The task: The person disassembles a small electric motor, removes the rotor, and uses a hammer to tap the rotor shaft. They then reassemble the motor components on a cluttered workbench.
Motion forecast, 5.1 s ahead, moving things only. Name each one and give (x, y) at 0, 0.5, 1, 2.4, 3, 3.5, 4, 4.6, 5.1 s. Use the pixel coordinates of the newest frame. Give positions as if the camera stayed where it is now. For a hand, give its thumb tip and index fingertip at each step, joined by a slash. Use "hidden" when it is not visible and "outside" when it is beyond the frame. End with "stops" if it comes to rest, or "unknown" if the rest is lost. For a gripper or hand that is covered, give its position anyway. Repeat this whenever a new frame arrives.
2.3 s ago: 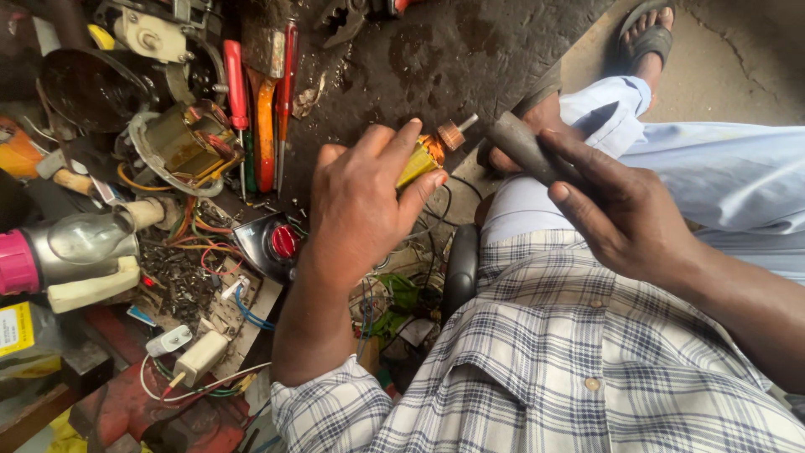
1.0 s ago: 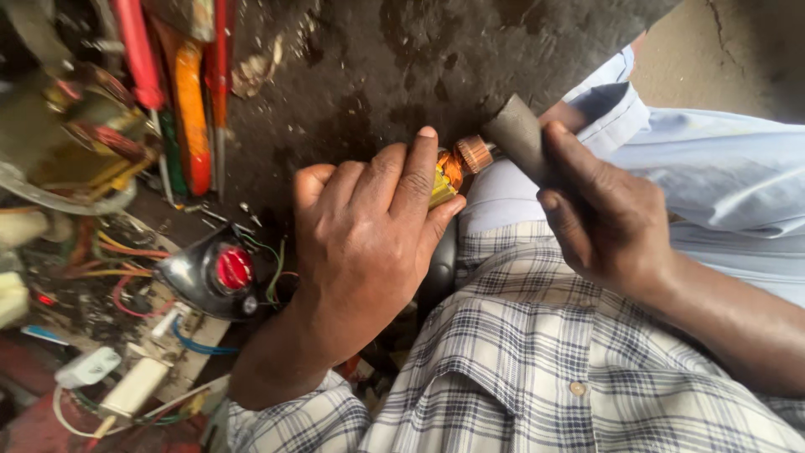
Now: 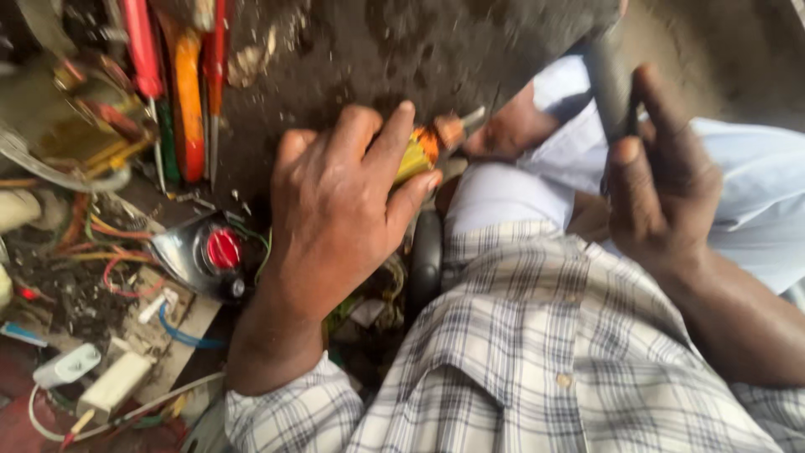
motor rotor with copper windings: (416, 154) (421, 158) (436, 164) (420, 140) (421, 143) (434, 151) (437, 151) (428, 142) (433, 141)
dark metal hammer head: (616, 107) (520, 152) (517, 126) (660, 102) (583, 145) (535, 139) (525, 118) (502, 97) (532, 135)
left hand: (437, 184)/(408, 111) (438, 187)/(406, 115) (451, 190)/(423, 126) (430, 163)/(404, 111) (443, 167)/(403, 110) (446, 174)/(410, 121) (452, 173)/(416, 115) (449, 170)/(408, 101) (450, 167)/(410, 105)
right hand: (624, 154)/(650, 91) (536, 183)/(544, 123) (521, 160)/(534, 94) (665, 148)/(698, 75) (594, 182)/(607, 120) (549, 172)/(553, 113) (539, 154)/(548, 89) (520, 145)/(529, 81) (536, 158)/(542, 90)

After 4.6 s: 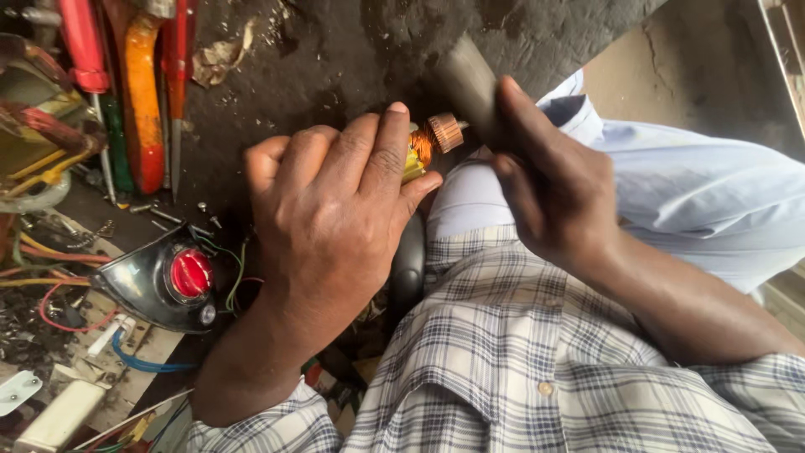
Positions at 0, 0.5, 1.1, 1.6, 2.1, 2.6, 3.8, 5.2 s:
motor rotor with copper windings: (414, 155) (419, 154) (417, 150) (416, 161) (426, 162) (431, 167) (439, 169) (422, 158)
dark metal hammer head: (491, 107) (521, 149) (707, 104) (568, 164) (523, 161) (515, 139) (532, 158) (559, 170)
left hand: (436, 185)/(393, 112) (436, 181)/(396, 116) (428, 168)/(396, 118) (426, 182)/(395, 130) (431, 180)/(406, 139) (451, 189)/(413, 131) (456, 196)/(426, 140) (442, 171)/(416, 134)
right hand: (507, 158)/(520, 93) (523, 172)/(533, 103) (702, 165)/(734, 89) (583, 210)/(597, 146) (542, 200)/(547, 143) (530, 178)/(541, 116) (529, 183)/(542, 121) (578, 211)/(588, 155)

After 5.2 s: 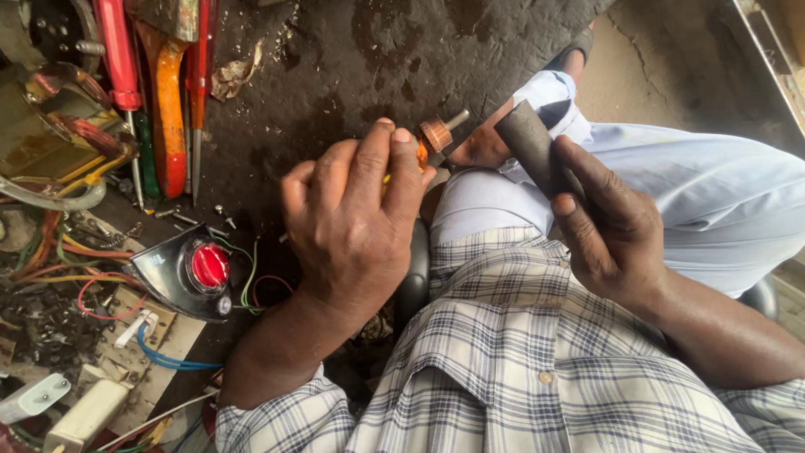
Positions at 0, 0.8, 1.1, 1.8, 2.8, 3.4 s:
dark metal hammer head: (543, 164) (498, 140) (507, 155) (471, 110) (557, 161) (491, 126)
left hand: (432, 167)/(404, 134) (435, 172)/(405, 133) (433, 170)/(404, 133) (428, 167)/(393, 118) (436, 182)/(406, 127) (441, 182)/(411, 129)
right hand: (565, 202)/(568, 147) (508, 167)/(507, 109) (511, 172)/(511, 109) (502, 162)/(509, 103) (575, 202)/(586, 145) (511, 165)/(514, 111)

